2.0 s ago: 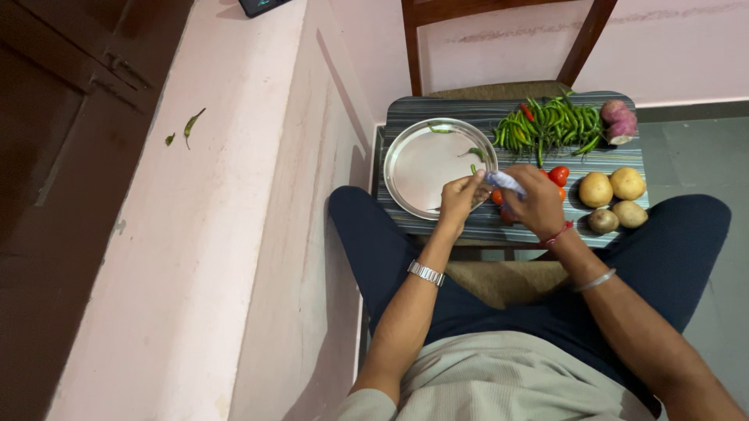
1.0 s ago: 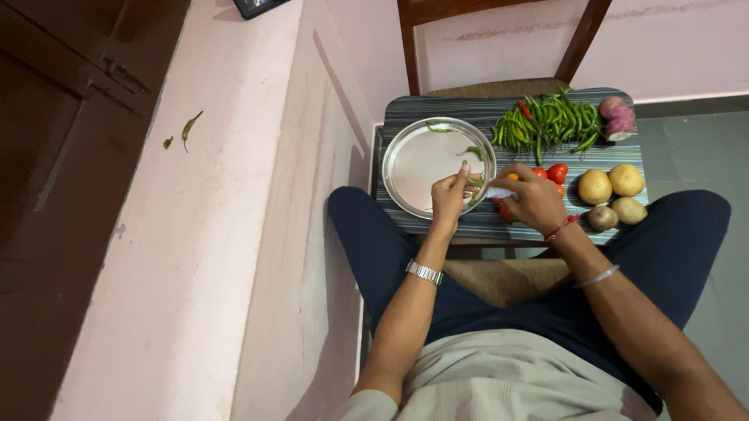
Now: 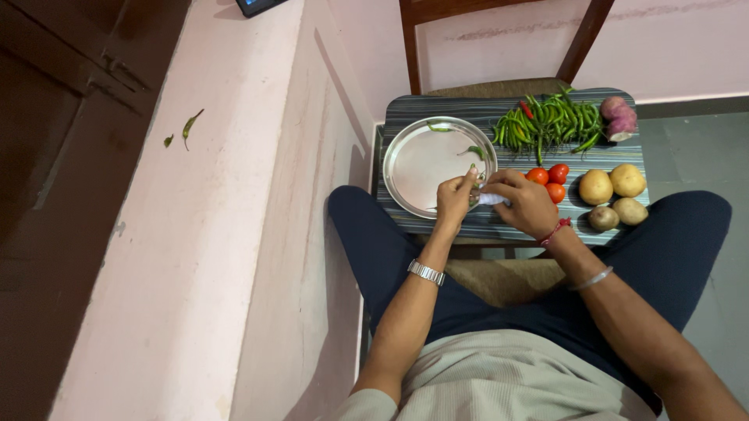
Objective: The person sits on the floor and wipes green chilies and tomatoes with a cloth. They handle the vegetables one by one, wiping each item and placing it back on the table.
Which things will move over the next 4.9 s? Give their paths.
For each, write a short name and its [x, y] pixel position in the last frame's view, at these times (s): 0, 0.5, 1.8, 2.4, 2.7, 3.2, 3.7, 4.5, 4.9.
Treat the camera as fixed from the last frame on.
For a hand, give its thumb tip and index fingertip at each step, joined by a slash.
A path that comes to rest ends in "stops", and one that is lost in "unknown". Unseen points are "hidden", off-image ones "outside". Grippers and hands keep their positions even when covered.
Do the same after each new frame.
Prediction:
blue and white checked cloth: [493, 199] [493, 196] [481, 200] [487, 199] [488, 200] [488, 196] [482, 192] [477, 189] [490, 188]
small green chili: [475, 182] [475, 185] [486, 181] [489, 173] [489, 169] [524, 150] [612, 113] hidden hidden
left hand: [475, 170]/[482, 184] [474, 170]/[482, 187] [478, 169]/[488, 176] [484, 171]/[492, 177] [490, 177]/[494, 176] [488, 176]/[494, 173] [477, 171]/[484, 168] [473, 169]/[481, 168] [484, 183]/[460, 146]
right hand: [495, 202]/[482, 190] [496, 200]/[485, 185] [486, 190]/[494, 168] [494, 184]/[495, 170] [499, 179]/[502, 169] [528, 163]/[534, 153] [615, 125]/[625, 122] [599, 106]/[602, 104] [497, 164]/[500, 153]

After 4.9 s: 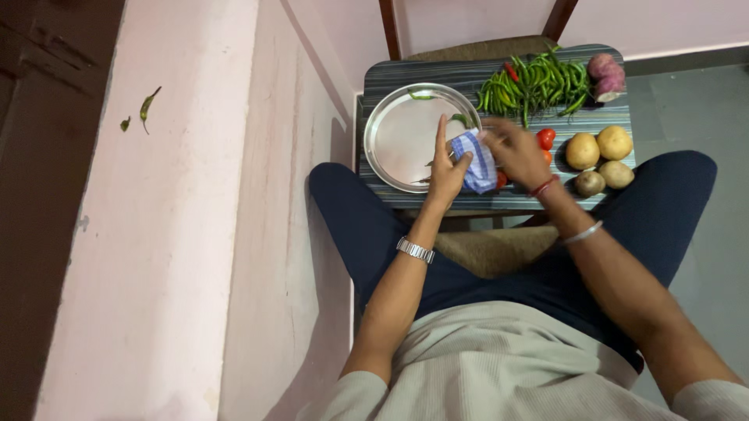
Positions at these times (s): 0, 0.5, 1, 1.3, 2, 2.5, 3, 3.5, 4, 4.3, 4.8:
blue and white checked cloth: [476, 161] [515, 126] [511, 136] [503, 142] [491, 140] [480, 158] [525, 189] [522, 194] [484, 146] [484, 142] [501, 139]
curved green chili: [460, 118] [460, 118] [460, 118] [465, 144] [474, 152] hidden hidden hidden hidden hidden [478, 127]
left hand: [471, 157]/[445, 118] [434, 154]/[424, 144] [451, 144]/[459, 123] [457, 146]/[458, 141] [473, 153]/[477, 149] [467, 151]/[472, 162] [520, 193]/[516, 177] [508, 202]/[516, 183] [482, 150]/[472, 140] [480, 141]/[470, 131] [470, 140]/[470, 118]
right hand: [483, 136]/[486, 125] [518, 124]/[517, 116] [513, 134]/[512, 128] [506, 138]/[506, 133] [491, 138]/[496, 127] [475, 157]/[482, 139] [402, 280]/[393, 246] [460, 233]/[434, 215] [498, 137]/[532, 87] [486, 149]/[487, 123] [501, 129]/[502, 125]

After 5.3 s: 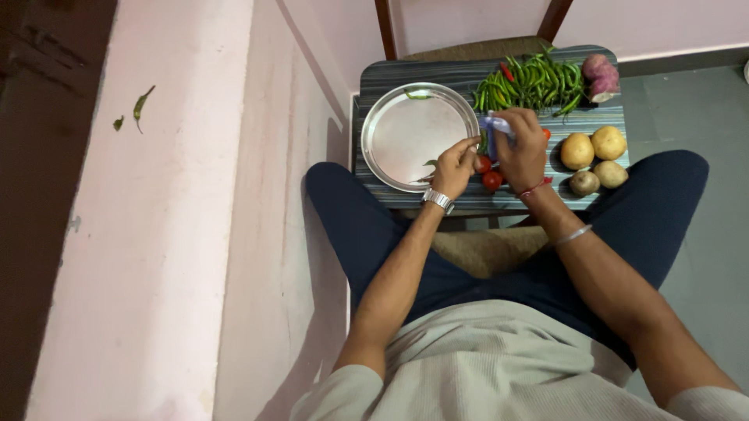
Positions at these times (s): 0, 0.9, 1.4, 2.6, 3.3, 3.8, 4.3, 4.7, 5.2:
blue and white checked cloth: [496, 131] [474, 157] [499, 142] [486, 154] [493, 146] [486, 174] [466, 173] stops
curved green chili: [482, 140] [483, 148] [483, 151] [472, 154] [476, 150] [482, 144] [469, 134] [518, 111] [570, 72]
right hand: [498, 127]/[496, 115] [477, 160]/[467, 145] [500, 134]/[496, 122] [487, 147]/[481, 136] [494, 143]/[489, 130] [482, 149]/[492, 143] [471, 160]/[476, 142] [518, 118]/[527, 108] [567, 71]/[578, 70]

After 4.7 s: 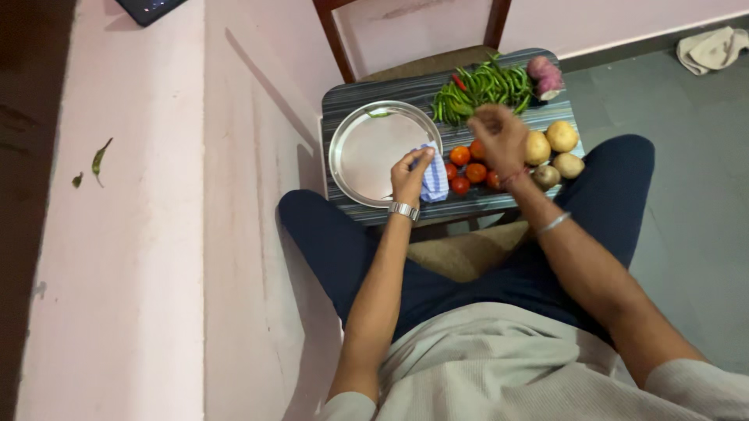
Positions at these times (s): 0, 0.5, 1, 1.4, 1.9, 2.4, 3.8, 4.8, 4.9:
blue and white checked cloth: [434, 174] [432, 178] [433, 174] [441, 164] [465, 151] [462, 152] [432, 166] [441, 148] [448, 144]
curved green chili: [470, 117] [514, 75] hidden hidden hidden hidden hidden hidden hidden
left hand: [430, 154]/[431, 151] [428, 156]/[431, 155] [430, 156]/[433, 152] [432, 162]/[434, 150] [409, 181]/[399, 170] [417, 190]/[409, 188] [425, 170]/[433, 155] [429, 168]/[442, 161] [428, 167]/[444, 159]
right hand: [472, 123]/[479, 113] [511, 75]/[521, 72] [514, 74]/[517, 73] [437, 149]/[437, 131] [461, 140]/[457, 139] [458, 142]/[455, 141] [431, 164]/[425, 151] [441, 148]/[434, 137] [448, 142]/[442, 130]

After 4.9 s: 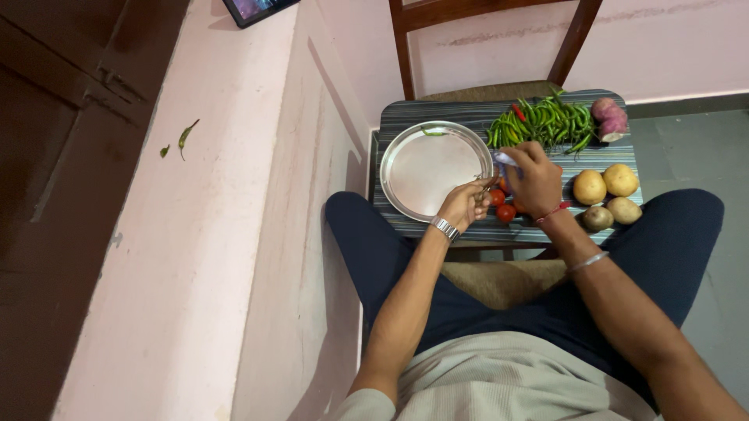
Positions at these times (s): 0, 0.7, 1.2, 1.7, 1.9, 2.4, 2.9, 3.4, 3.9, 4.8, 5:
blue and white checked cloth: [506, 165] [507, 168] [495, 175] [487, 185] [490, 178] [487, 182] [519, 158] [483, 185] [485, 189] [487, 193] [483, 187]
reddish-brown chili: [491, 181] [493, 180] [487, 182] hidden hidden hidden [489, 171] [482, 167] [524, 145] [570, 100] hidden
left hand: [479, 185]/[496, 180] [485, 185]/[492, 183] [484, 186]/[492, 182] [478, 183]/[486, 184] [480, 183]/[490, 186] [473, 175]/[482, 173] [480, 180]/[492, 178] [470, 174]/[481, 172] [478, 173]/[490, 177] [483, 188]/[491, 184] [477, 186]/[480, 172]
right hand: [506, 162]/[502, 150] [507, 165]/[504, 152] [495, 171]/[491, 159] [484, 182]/[480, 170] [491, 175]/[486, 163] [486, 183]/[480, 169] [519, 148]/[528, 141] [492, 171]/[490, 157] [534, 143]/[533, 139] [571, 101]/[575, 101] [570, 93]/[577, 93]

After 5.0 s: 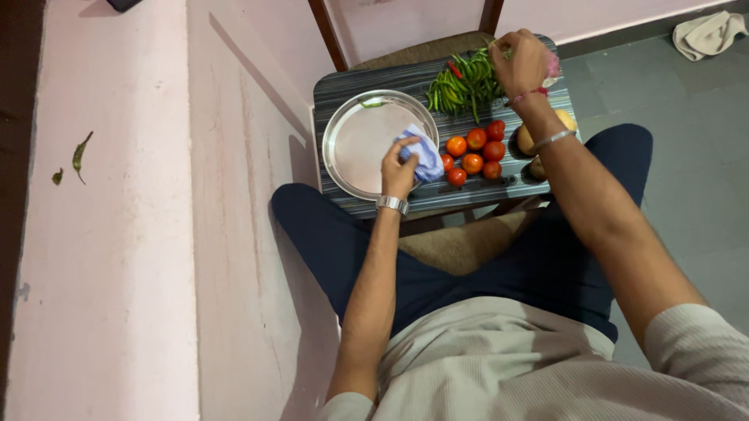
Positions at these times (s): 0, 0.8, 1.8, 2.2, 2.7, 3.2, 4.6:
blue and white checked cloth: [424, 156] [376, 150] [394, 150] [426, 158] [434, 149] [442, 137] [441, 141]
light green chili: [373, 104] [375, 107] [407, 142] [411, 147] [416, 153] [425, 148] [429, 145]
left hand: [418, 156]/[418, 141] [370, 150]/[350, 138] [386, 144]/[390, 138] [415, 147]/[417, 145] [415, 152]/[404, 139] [425, 155]/[419, 133] [423, 152]/[433, 146]
right hand: [492, 44]/[499, 44] [379, 117]/[377, 105] [401, 151]/[396, 145] [424, 153]/[423, 139] [430, 144]/[432, 133] [439, 136]/[438, 123] [439, 139]/[434, 126]

